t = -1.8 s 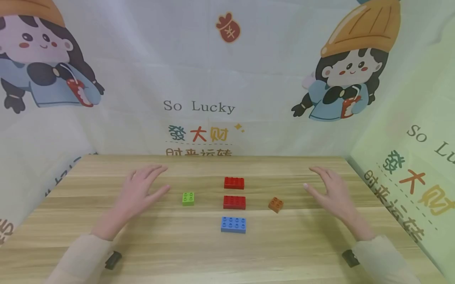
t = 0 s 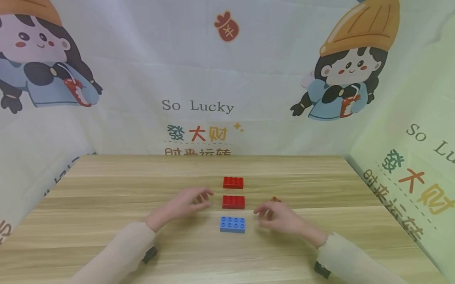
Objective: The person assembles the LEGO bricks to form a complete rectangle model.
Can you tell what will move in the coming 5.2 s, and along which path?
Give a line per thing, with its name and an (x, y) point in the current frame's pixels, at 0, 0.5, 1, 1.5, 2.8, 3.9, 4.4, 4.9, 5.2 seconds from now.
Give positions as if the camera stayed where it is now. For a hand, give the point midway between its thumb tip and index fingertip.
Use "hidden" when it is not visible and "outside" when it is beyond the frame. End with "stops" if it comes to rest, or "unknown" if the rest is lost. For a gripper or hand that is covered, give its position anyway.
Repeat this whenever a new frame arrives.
red 2x4 LEGO brick: (234, 202) (234, 202) (234, 202) (233, 202) (225, 205) (222, 209) (226, 209) stops
blue 2x4 LEGO brick: (232, 225) (232, 225) (232, 225) (233, 224) (247, 216) (250, 209) stops
left hand: (208, 195) (214, 196) (217, 196) (220, 196) (211, 200) (209, 203) stops
right hand: (249, 213) (241, 217) (238, 219) (237, 219) (250, 211) (253, 203) stops

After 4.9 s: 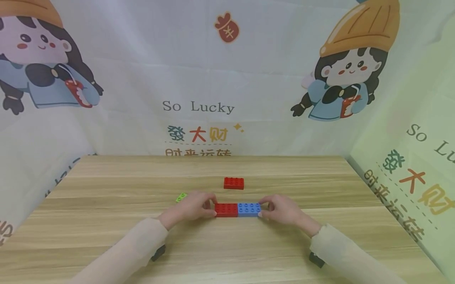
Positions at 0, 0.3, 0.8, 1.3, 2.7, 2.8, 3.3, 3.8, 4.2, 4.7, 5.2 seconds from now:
red 2x4 LEGO brick: (234, 183) (234, 183) (234, 183) (234, 183) (234, 183) (234, 183) (234, 183) (237, 183) (240, 181) (246, 184) (246, 191)
right hand: (251, 204) (252, 204) (250, 188) (245, 176) (236, 180) (235, 180) (235, 180) (238, 180) (241, 178) (247, 181) (247, 188)

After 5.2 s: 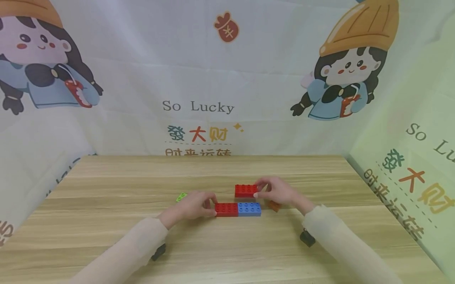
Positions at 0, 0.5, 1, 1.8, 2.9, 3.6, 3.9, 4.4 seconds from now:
red 2x4 LEGO brick: (246, 191) (243, 197) (241, 201) (239, 204) stops
left hand: (212, 204) (212, 204) (212, 205) (212, 204) (212, 204) (216, 202) (223, 198) (224, 199)
right hand: (247, 188) (244, 194) (242, 197) (240, 199) (238, 197) stops

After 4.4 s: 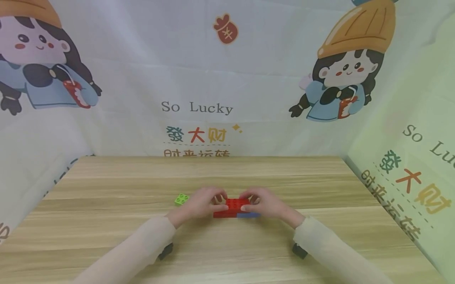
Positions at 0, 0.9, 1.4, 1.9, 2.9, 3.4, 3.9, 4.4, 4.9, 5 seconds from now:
right hand: (234, 200) (237, 200) (237, 200) (236, 201) (236, 201) (235, 200) (239, 197) (262, 191) (268, 199) (268, 199)

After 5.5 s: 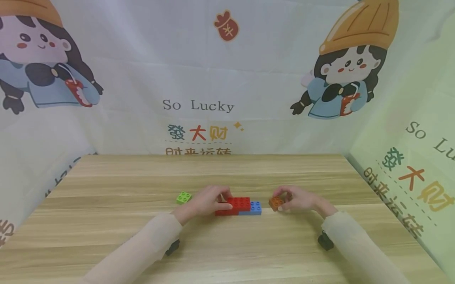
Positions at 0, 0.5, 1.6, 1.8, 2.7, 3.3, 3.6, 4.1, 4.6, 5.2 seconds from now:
orange 2x2 LEGO brick: (277, 203) (274, 206) (259, 203) (258, 202) stops
right hand: (268, 199) (266, 201) (251, 198) (250, 198) (248, 198) (248, 199) (248, 199) (248, 199) (243, 198) (243, 199)

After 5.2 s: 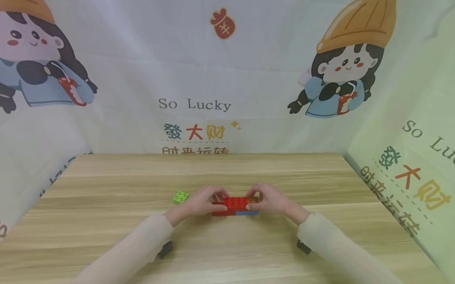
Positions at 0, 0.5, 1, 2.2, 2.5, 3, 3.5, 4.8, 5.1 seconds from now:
lime green 2x2 LEGO brick: (181, 197) (181, 197) (181, 197) (181, 198) (180, 198) (181, 199) (186, 198) (205, 204) (211, 205)
left hand: (223, 199) (210, 189) (192, 181) (182, 193) (181, 193) (181, 192) (185, 194) (202, 199) (208, 200)

